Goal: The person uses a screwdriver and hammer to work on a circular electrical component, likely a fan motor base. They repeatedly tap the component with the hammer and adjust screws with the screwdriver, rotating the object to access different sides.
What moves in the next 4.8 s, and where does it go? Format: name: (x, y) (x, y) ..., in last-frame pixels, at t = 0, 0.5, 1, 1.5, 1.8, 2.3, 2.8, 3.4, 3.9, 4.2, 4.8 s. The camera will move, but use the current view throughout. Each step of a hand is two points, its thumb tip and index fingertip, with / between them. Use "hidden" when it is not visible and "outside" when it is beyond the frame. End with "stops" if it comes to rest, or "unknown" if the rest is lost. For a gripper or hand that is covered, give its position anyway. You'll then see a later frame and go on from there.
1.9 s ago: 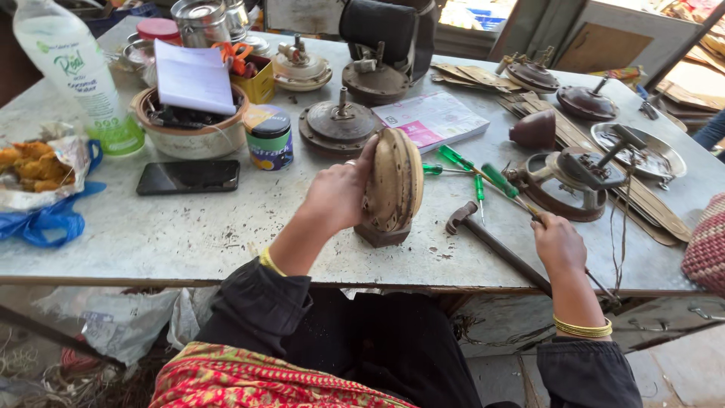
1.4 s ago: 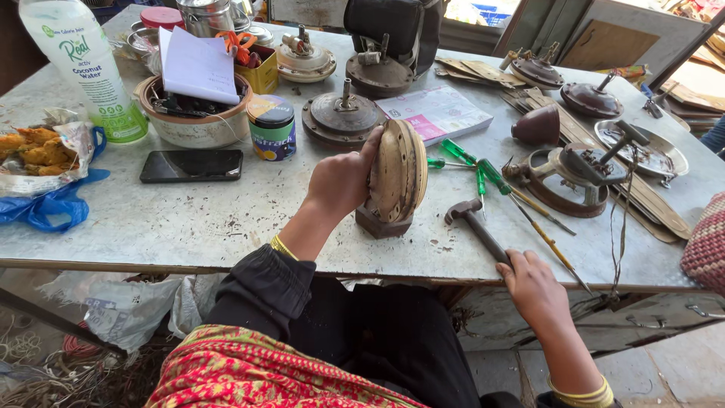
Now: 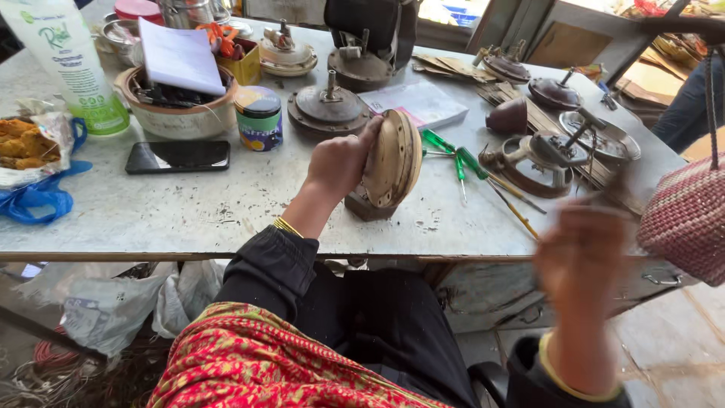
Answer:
cream round fan motor: (393, 160) (390, 154) (382, 154) (383, 159) (391, 157) (397, 159) (409, 156) (402, 156) (401, 159) (402, 156) (406, 153)
dark claw hammer: (634, 147) (498, 166) (471, 203) (483, 208) (483, 208) (483, 208) (471, 206) (470, 186) (638, 209) (646, 195) (673, 227)
left hand: (357, 151)/(376, 110) (357, 144)/(375, 108) (358, 152)/(365, 105) (361, 176)/(351, 125) (379, 184)/(374, 109) (415, 147)/(395, 99) (438, 172)/(407, 97) (416, 199)/(385, 100) (415, 207)/(379, 104) (412, 207)/(379, 103) (411, 207)/(386, 107)
right hand: (556, 228)/(571, 201) (484, 226)/(509, 192) (478, 227)/(474, 202) (375, 208)/(409, 144) (376, 212)/(417, 144) (389, 212)/(421, 159) (474, 226)/(481, 212) (467, 231)/(475, 195) (560, 240)/(555, 221) (589, 212)/(577, 212) (584, 232)/(569, 216)

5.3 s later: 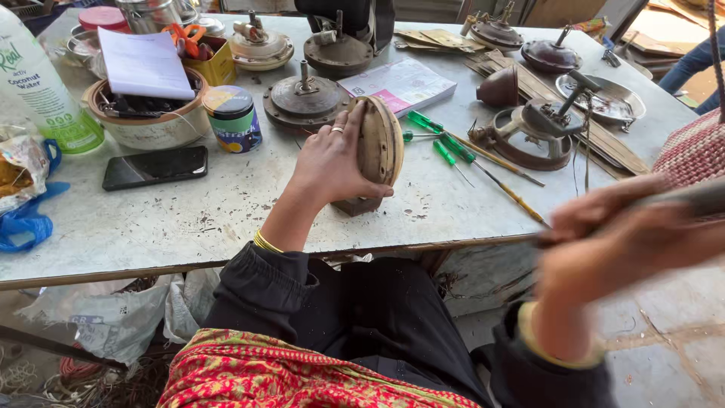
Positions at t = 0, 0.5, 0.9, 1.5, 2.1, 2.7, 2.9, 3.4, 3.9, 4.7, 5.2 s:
dark claw hammer: (680, 204) (676, 219) (683, 199) (678, 262) (457, 194) (467, 180) (462, 183) (470, 192) stops
left hand: (388, 200)/(353, 99) (387, 197)/(354, 95) (387, 197)/(355, 94) (385, 190)/(351, 92) (389, 195)/(360, 98) (386, 199)/(354, 102) (384, 202)/(352, 105) (384, 198)/(351, 109) (374, 199)/(367, 129) (388, 144)/(357, 90) (400, 178)/(384, 107)
right hand: (606, 207)/(608, 193) (568, 228)/(549, 216) (585, 221)/(570, 214) (603, 256)/(570, 232) (475, 214)/(488, 172) (473, 202)/(481, 180) (469, 201)/(473, 181) (394, 184)/(414, 138) (367, 195)/(406, 139) (359, 202)/(403, 150) (363, 206)/(397, 154)

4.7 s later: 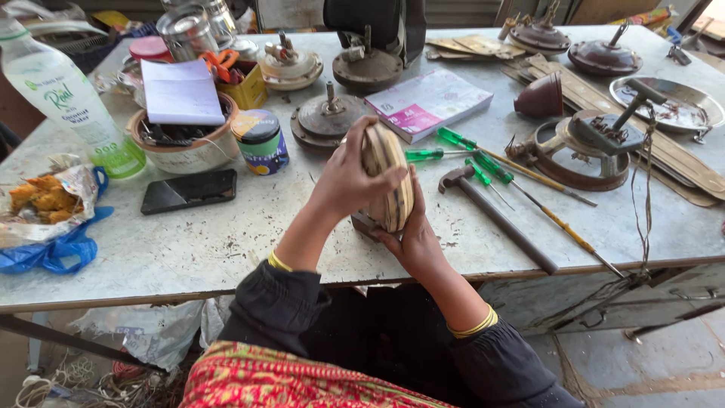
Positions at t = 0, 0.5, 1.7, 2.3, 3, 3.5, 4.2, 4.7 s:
dark claw hammer: (497, 219) (497, 219) (497, 219) (486, 209) (458, 226) (473, 240) (661, 279) (687, 208)
left hand: (402, 175)/(372, 118) (416, 211)/(397, 138) (415, 219)/(365, 130) (408, 235)/(362, 144) (405, 241)/(364, 144) (403, 241)/(365, 143) (396, 240)/(358, 146) (397, 237)/(361, 144)
right hand: (376, 231)/(421, 178) (381, 234)/(416, 180) (393, 229)/(418, 181) (497, 227)/(511, 219) (463, 277)/(481, 237) (475, 293)/(498, 248) (574, 294)/(555, 276) (582, 281)/(564, 266)

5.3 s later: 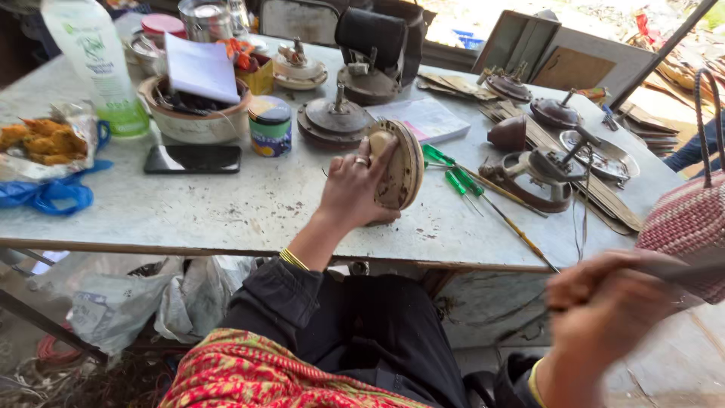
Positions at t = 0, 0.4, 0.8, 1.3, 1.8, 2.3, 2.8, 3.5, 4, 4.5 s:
dark claw hammer: (674, 272) (473, 207) (485, 225) (436, 245) (484, 222) (472, 222) (472, 230) stops
left hand: (400, 222)/(390, 139) (404, 216)/(390, 136) (401, 221)/(392, 139) (397, 220)/(394, 142) (400, 220)/(391, 143) (406, 213)/(391, 142) (401, 219)/(382, 147) (390, 219)/(384, 142) (390, 141)/(386, 113) (377, 133)/(385, 132)
right hand: (611, 292)/(590, 281) (455, 252)/(452, 255) (476, 260)/(469, 251) (427, 280)/(439, 267) (476, 250)/(485, 243) (442, 209)/(456, 190) (393, 156)/(414, 124) (392, 179)/(422, 150) (406, 185)/(435, 158) (405, 192)/(434, 164)

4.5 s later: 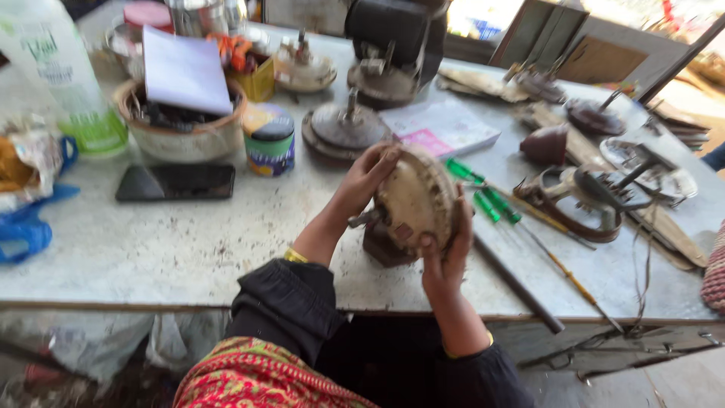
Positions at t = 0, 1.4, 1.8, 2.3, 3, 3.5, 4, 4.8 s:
cream round fan motor: (416, 201) (422, 188) (421, 187) (424, 185) (423, 190) (420, 197) stops
left hand: (393, 154)/(401, 149) (369, 138)/(389, 151) (372, 138)/(390, 150) (370, 145)/(389, 148) (383, 147)/(391, 159) (387, 153)/(406, 159) (391, 164)/(413, 158) (403, 175)/(411, 154)
right hand: (428, 233)/(466, 200) (465, 215)/(481, 191) (465, 216)/(481, 192) (469, 216)/(482, 192) (466, 218)/(479, 192) (467, 217)/(475, 194) (466, 219)/(474, 196) (461, 220)/(460, 200)

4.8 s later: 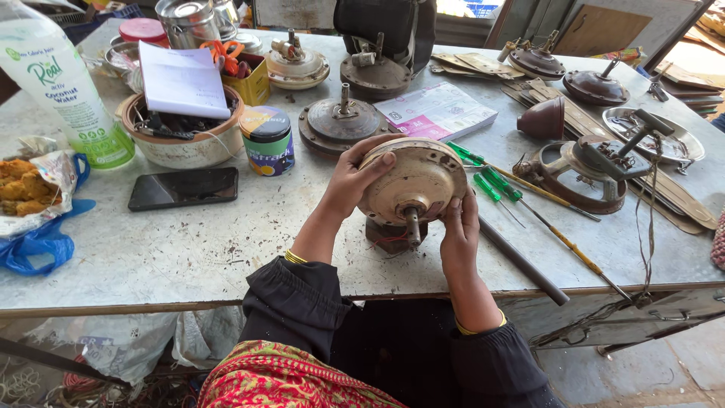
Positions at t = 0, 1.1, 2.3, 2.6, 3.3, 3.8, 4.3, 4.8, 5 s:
cream round fan motor: (412, 182) (367, 205) (354, 233) (359, 234) (359, 235) (359, 239) (368, 241) (365, 228) (361, 227)
hexagonal iron weight: (393, 232) (393, 232) (407, 223) (409, 200) (431, 193) stops
long green-handled screwdriver with yellow sleeve: (552, 230) (552, 230) (552, 230) (552, 230) (555, 225) (612, 218) (624, 295) (620, 315) (605, 325)
left hand: (393, 158)/(401, 138) (335, 155)/(344, 158) (340, 219)/(340, 206) (353, 216)/(354, 211) (358, 214)/(365, 201) (362, 213)/(360, 203) (368, 219)/(357, 201) (365, 212)/(350, 200) (375, 207)/(349, 190)
right hand: (457, 201)/(455, 181) (415, 213)/(416, 191) (397, 251)/(391, 212) (404, 228)/(407, 191) (536, 226)/(544, 211) (604, 215)/(607, 209) (623, 305)/(636, 275) (664, 298)/(656, 253) (648, 297)/(614, 268)

